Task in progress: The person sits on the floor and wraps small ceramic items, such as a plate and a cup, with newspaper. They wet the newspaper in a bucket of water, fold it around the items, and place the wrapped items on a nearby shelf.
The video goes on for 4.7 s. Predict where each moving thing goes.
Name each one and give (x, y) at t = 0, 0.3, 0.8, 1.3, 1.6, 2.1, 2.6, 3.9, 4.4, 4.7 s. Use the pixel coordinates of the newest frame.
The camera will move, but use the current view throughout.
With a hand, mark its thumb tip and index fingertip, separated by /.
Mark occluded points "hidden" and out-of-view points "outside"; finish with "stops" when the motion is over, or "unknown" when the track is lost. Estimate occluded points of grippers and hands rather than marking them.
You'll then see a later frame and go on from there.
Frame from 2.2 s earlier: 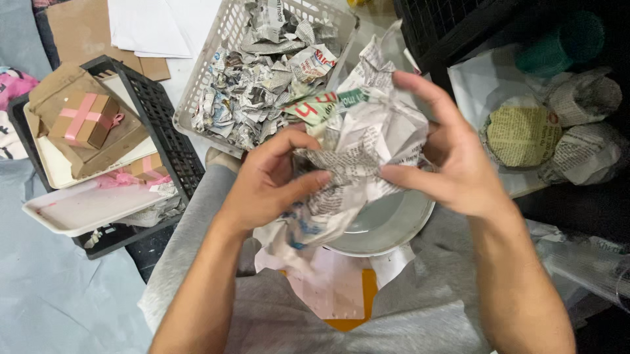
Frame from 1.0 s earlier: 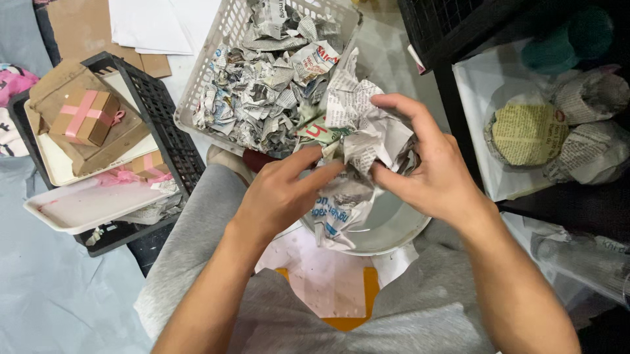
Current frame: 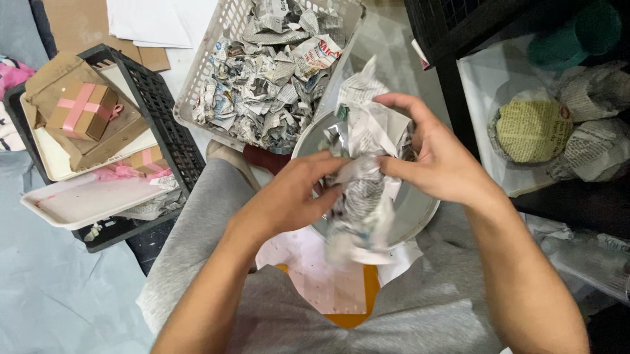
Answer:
large crumpled newspaper sheet with coloured print: (364, 162) (361, 165) (374, 164) (366, 158) (365, 155) (357, 157) (370, 142) (358, 171) (355, 178) (363, 155)
left hand: (340, 195)/(356, 169) (342, 202)/(349, 179) (354, 194)/(360, 175) (362, 188)/(342, 175) (351, 174)/(345, 165) (349, 179)/(341, 172) (357, 189)/(332, 113) (332, 169)/(332, 130) (331, 173)/(341, 149) (332, 160)/(336, 146)
right hand: (378, 167)/(375, 102) (370, 172)/(368, 110) (377, 186)/(371, 106) (372, 172)/(373, 109) (373, 157)/(385, 95) (368, 149)/(382, 96) (365, 154)/(400, 79) (366, 152)/(387, 115) (372, 157)/(384, 134) (383, 143)/(403, 93)

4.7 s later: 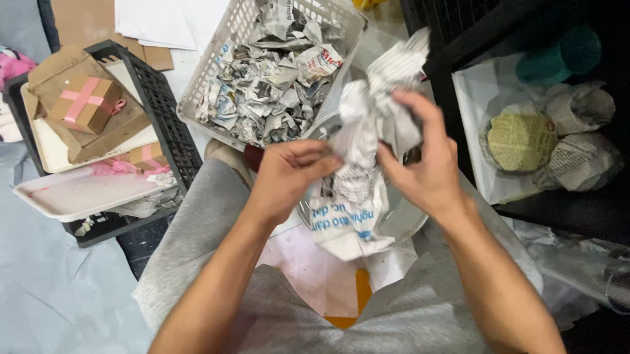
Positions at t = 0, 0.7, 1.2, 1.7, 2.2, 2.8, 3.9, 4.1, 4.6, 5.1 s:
large crumpled newspaper sheet with coloured print: (364, 157) (386, 132) (380, 128) (389, 149) (369, 162) (393, 147) (350, 161) (343, 145) (375, 182) (462, 332)
left hand: (333, 161)/(338, 148) (314, 143)/(313, 127) (325, 163)/(315, 93) (332, 167)/(339, 153) (318, 150)/(326, 138) (340, 183)/(363, 157) (315, 144)/(316, 128) (306, 128)/(299, 123) (345, 173)/(338, 162) (421, 308)/(420, 286)
right hand: (384, 147)/(405, 98) (404, 123)/(445, 83) (396, 142)/(434, 107) (391, 156)/(431, 101) (388, 167)/(405, 141) (394, 167)/(449, 100) (399, 174)/(421, 111) (385, 187)/(377, 169) (374, 212)/(402, 144) outside/(527, 280)

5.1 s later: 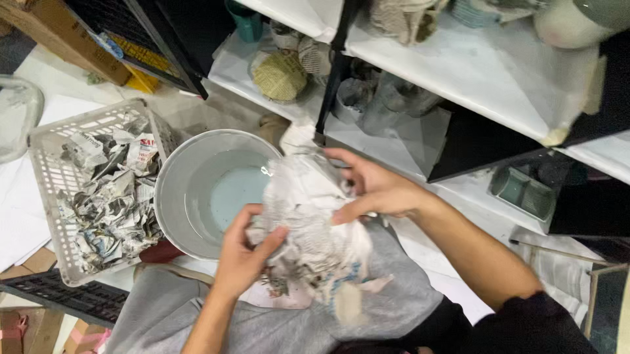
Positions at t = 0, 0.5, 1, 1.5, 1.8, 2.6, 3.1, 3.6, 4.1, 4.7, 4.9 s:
large crumpled newspaper sheet with coloured print: (315, 221) (390, 260) (363, 252) (359, 259) (358, 263) (366, 252) (368, 252) (348, 266) (212, 259) (2, 211) (5, 213)
left hand: (282, 233)/(275, 220) (351, 248)/(335, 232) (327, 247)/(318, 239) (327, 282)/(325, 259) (333, 287)/(330, 253) (329, 260)/(335, 263) (329, 256)/(334, 263) (302, 267)/(304, 242) (239, 254)/(235, 233) (19, 250)/outside (63, 251)/(53, 230)
right hand: (339, 222)/(323, 156) (373, 255)/(382, 204) (348, 288)/(350, 234) (348, 287)/(358, 228) (354, 284)/(356, 237) (347, 290)/(351, 283) (348, 293)/(350, 283) (356, 242)/(378, 187) (271, 221)/(253, 170) (148, 164)/(134, 153) (180, 177)/(186, 171)

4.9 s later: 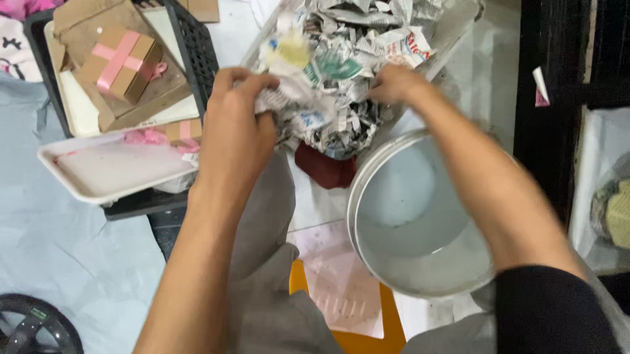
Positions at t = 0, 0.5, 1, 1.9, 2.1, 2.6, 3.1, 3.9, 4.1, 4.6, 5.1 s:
large crumpled newspaper sheet with coloured print: (305, 79) (282, 63) (285, 71) (254, 62) (254, 62) hidden hidden hidden hidden hidden hidden
crumpled newspaper piece with blue headline: hidden hidden (376, 18) (334, 81) (329, 81) (297, 76) (318, 100) (288, 70) (291, 70) (346, 57) (386, 32)
left hand: (256, 114)/(271, 81) (266, 129)/(258, 91) (306, 139)/(285, 99) (304, 104)/(286, 80) (289, 98)/(268, 75) (276, 83)/(276, 86) (317, 88)/(291, 92) (251, 60)/(257, 50) (258, 70)/(258, 72) (309, 104)/(275, 71) (327, 129)/(313, 103)
right hand: (368, 98)/(376, 94) (338, 72)/(342, 49) (370, 40)/(377, 14) (348, 125)/(351, 107) (364, 104)/(373, 89) (354, 138)/(345, 77) (368, 101)/(362, 93) (340, 126)/(341, 76) (349, 117)/(352, 81) (353, 89)/(382, 34) (337, 134)/(322, 109)

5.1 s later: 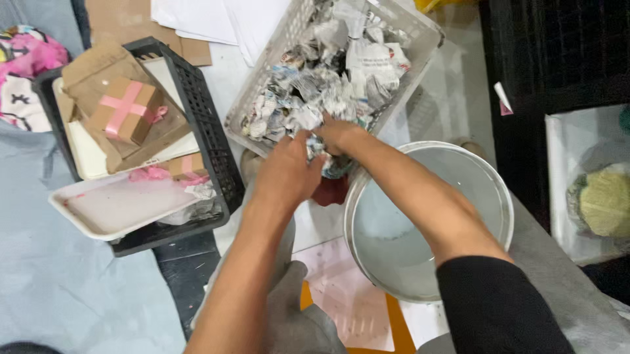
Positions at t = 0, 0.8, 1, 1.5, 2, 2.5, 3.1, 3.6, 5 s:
left hand: (322, 154)/(307, 131) (344, 193)/(330, 165) (348, 194)/(335, 157) (336, 185)/(326, 142) (325, 186)/(312, 151) (333, 176)/(323, 136) (332, 171)/(324, 134) stops
right hand: (327, 155)/(310, 131) (371, 48)/(386, 52) (362, 60)/(375, 50) (309, 119)/(308, 94) (335, 111)/(335, 115) (338, 110)/(342, 102) (326, 111)/(328, 103) (329, 116)/(330, 107) (372, 68)/(379, 53)

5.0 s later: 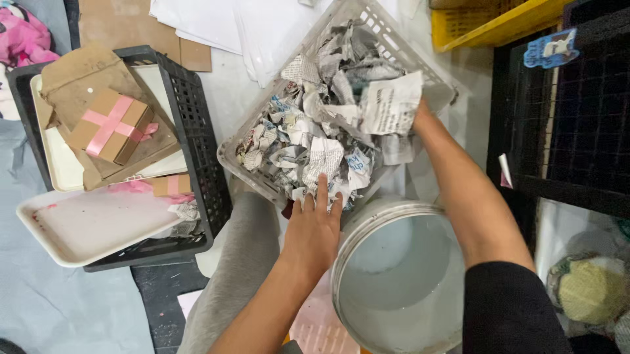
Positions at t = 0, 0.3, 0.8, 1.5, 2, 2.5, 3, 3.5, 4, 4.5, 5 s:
wad of newspaper scraps: (392, 108) (394, 102) (398, 161) (415, 258) (470, 302) (388, 253) stops
small folded newspaper piece: hidden hidden hidden (385, 269) (398, 307) (395, 304) (451, 337) outside (507, 349) outside (412, 334)
left hand: (337, 234)/(334, 195) (335, 231)/(337, 190) (370, 221)/(323, 164) (375, 251)/(361, 213) (377, 313)/(394, 284) (393, 330)/(383, 298) (420, 344)/(420, 318) (421, 340)/(429, 330) (424, 346)/(423, 330) (412, 345)/(430, 334) (391, 311)/(399, 296)
right hand: (386, 118)/(394, 102) (405, 122)/(416, 98) (438, 135)/(405, 140) (405, 258)/(421, 226) (467, 301)/(470, 270) (451, 295)/(426, 236) outside/(453, 335) outside outside outside outside

